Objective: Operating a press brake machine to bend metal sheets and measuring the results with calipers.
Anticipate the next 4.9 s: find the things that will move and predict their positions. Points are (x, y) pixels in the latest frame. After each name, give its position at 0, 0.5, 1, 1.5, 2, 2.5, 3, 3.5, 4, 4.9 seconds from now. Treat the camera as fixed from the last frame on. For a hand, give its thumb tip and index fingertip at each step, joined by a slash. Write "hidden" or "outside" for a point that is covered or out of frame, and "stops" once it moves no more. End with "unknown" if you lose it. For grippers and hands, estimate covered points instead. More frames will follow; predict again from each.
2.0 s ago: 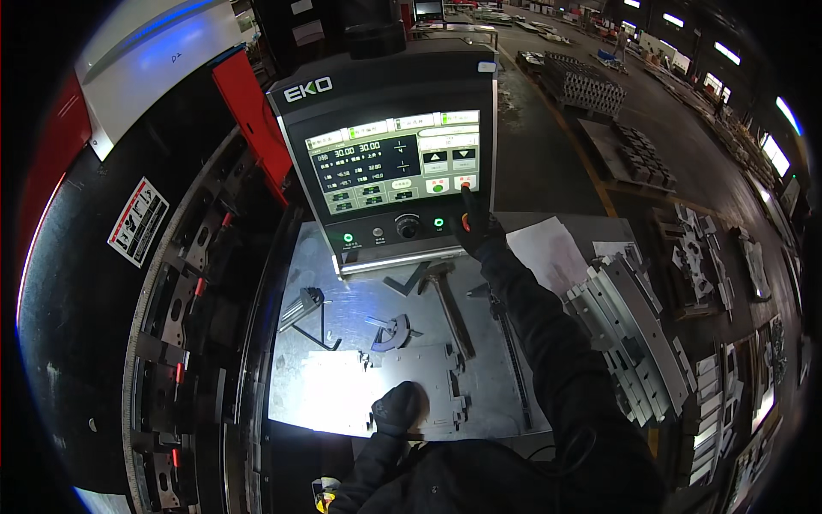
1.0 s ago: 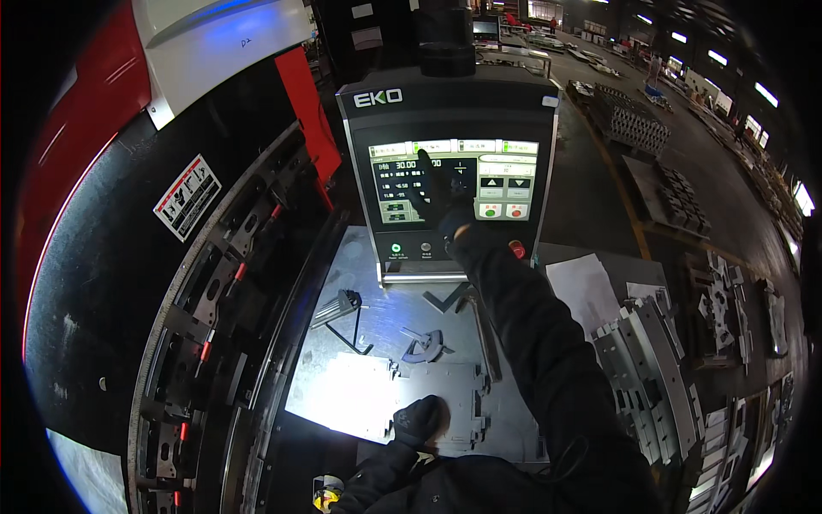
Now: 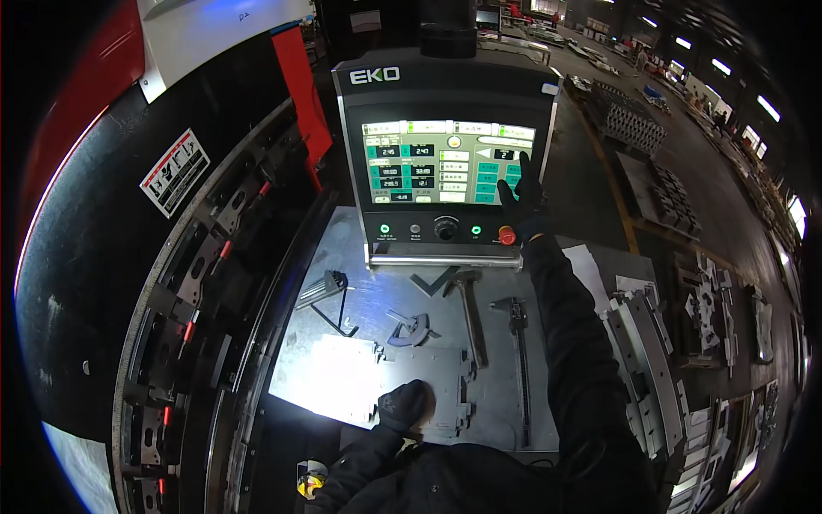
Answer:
right hand: (502, 181)/(523, 150) (504, 184)/(524, 153) (498, 183)/(520, 153) (481, 187)/(492, 151) (508, 189)/(526, 157) (502, 189)/(520, 157) (492, 192)/(509, 159) (489, 232)/(503, 202) (485, 243)/(500, 209) (497, 191)/(516, 159)

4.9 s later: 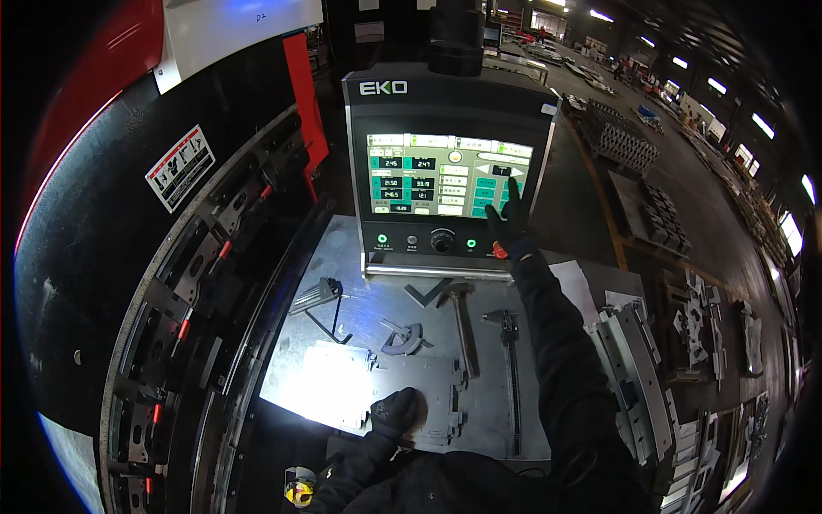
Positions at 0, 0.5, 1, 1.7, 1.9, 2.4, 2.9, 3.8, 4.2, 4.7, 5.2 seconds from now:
right hand: (490, 205)/(510, 174) (425, 205)/(433, 167) (437, 228)/(442, 195) (486, 235)/(494, 203) (479, 232)/(487, 198) (479, 231)/(488, 198) (477, 231)/(488, 197) (476, 228)/(487, 195) (474, 219)/(486, 189) (491, 237)/(503, 210) (491, 234)/(506, 206)

